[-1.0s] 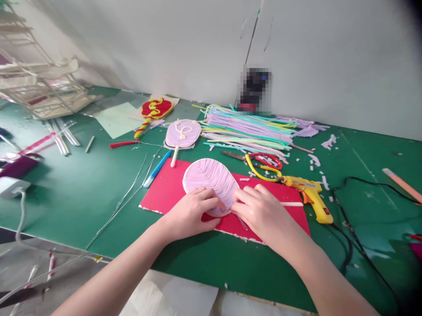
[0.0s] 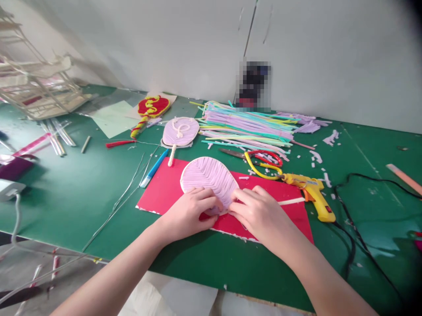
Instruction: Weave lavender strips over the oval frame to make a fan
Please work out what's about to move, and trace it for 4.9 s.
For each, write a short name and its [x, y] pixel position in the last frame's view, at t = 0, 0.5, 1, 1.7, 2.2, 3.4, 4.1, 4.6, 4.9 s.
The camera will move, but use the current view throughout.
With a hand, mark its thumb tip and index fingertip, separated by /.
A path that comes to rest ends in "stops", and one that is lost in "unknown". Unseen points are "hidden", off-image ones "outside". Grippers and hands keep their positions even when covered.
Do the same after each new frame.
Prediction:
left hand: [214, 214]/[220, 214] [216, 211]/[218, 212] [220, 193]/[226, 198] [224, 208]/[220, 207] [224, 208]/[224, 207] [222, 208]/[225, 208] [222, 207]/[226, 207] [223, 207]/[225, 207] [223, 208]/[223, 204]

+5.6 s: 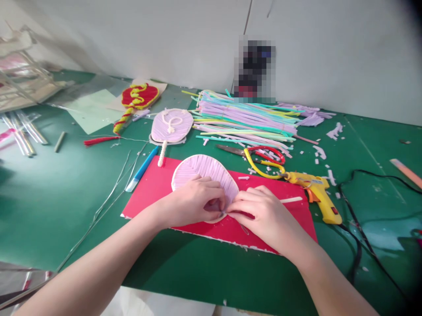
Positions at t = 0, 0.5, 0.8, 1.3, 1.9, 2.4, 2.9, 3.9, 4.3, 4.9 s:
left hand: [222, 214]/[221, 212] [217, 206]/[221, 211] [219, 197]/[224, 200] [224, 190]/[231, 192] [226, 194]/[215, 207] [218, 192]/[218, 199] [213, 186]/[213, 197] [226, 194]/[227, 207] [227, 192]/[213, 207] [227, 209]/[226, 212]

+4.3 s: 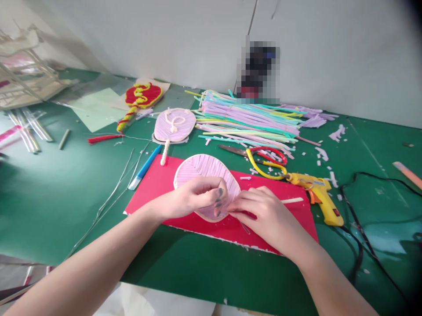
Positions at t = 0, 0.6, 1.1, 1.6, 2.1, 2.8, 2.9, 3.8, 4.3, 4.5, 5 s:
left hand: [230, 191]/[216, 206] [230, 208]/[229, 211] [229, 206]/[233, 213] [223, 188]/[219, 201] [226, 187]/[217, 204] [230, 198]/[225, 210] [229, 204]/[225, 209] [187, 152]/[191, 139] [182, 149]/[186, 163] [185, 149]/[188, 163] [196, 155]/[198, 156]

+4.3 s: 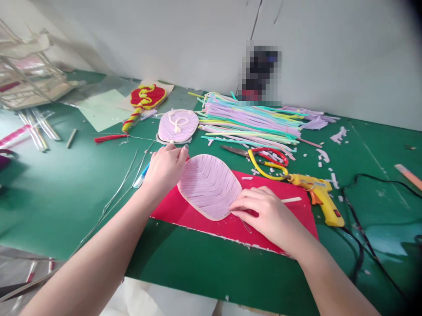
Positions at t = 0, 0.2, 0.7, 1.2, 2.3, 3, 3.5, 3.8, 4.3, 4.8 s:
lavender woven fan with cream trim: [209, 187] [209, 186] [212, 180] [213, 181] [231, 170] [237, 166] [238, 164] [235, 168] [235, 168] [234, 174]
left hand: [185, 149]/[189, 163] [188, 149]/[191, 163] [199, 155]/[201, 156] [204, 163]/[204, 158] [213, 163]/[213, 167] [220, 175]/[225, 167] [217, 172]/[220, 167] [208, 161]/[216, 168] [205, 157]/[219, 167] [220, 178]/[224, 180]
right hand: [236, 210]/[230, 211] [235, 210]/[230, 211] [236, 209]/[232, 209] [236, 210]/[233, 211] [258, 176]/[251, 174] [267, 171]/[257, 167] [268, 175]/[261, 167] [265, 173]/[261, 169] [264, 173]/[258, 170] [266, 177]/[263, 177]

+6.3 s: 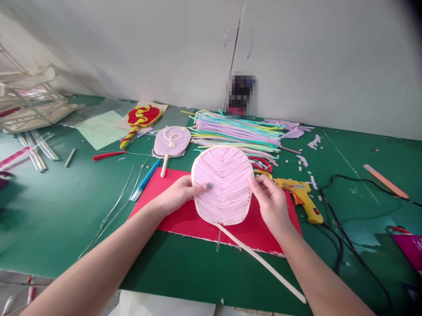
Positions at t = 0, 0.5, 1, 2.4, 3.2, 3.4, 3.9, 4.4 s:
lavender woven fan with cream trim: [223, 185] [224, 187] [221, 187] [217, 184] [214, 179] [214, 179] [222, 196] [220, 205]
left hand: [210, 188]/[216, 187] [211, 188]/[216, 188] [211, 188]/[215, 187] [212, 182]/[214, 182] [207, 179]/[211, 177] [207, 178]/[211, 176] [215, 192]/[218, 191] [202, 168]/[212, 181]
right hand: [250, 180]/[253, 192] [249, 183]/[256, 197] [246, 185]/[253, 198] [232, 194]/[233, 197] [245, 182]/[248, 196] [246, 182]/[244, 188] [245, 182]/[241, 188] [241, 185]/[236, 189]

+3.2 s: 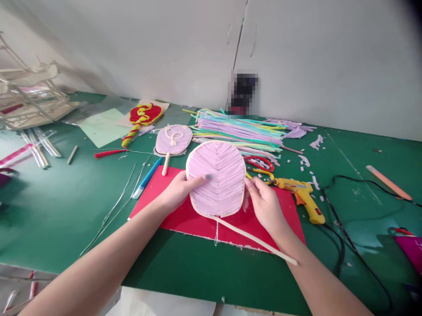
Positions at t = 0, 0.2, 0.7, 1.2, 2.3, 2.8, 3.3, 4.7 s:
lavender woven fan with cream trim: [216, 178] [215, 177] [224, 195] [222, 204] [227, 194] [221, 182] [211, 164] [209, 159]
left hand: [209, 177]/[213, 176] [209, 176]/[213, 174] [217, 190]/[220, 190] [204, 167]/[214, 180] [213, 179]/[218, 179] [209, 173]/[215, 173] [211, 175]/[216, 171] [219, 186]/[221, 168]
right hand: [247, 181]/[249, 196] [248, 181]/[246, 187] [248, 181]/[243, 188] [243, 184]/[238, 188] [255, 178]/[252, 184] [249, 180]/[250, 176] [247, 182]/[248, 174] [238, 188]/[236, 187]

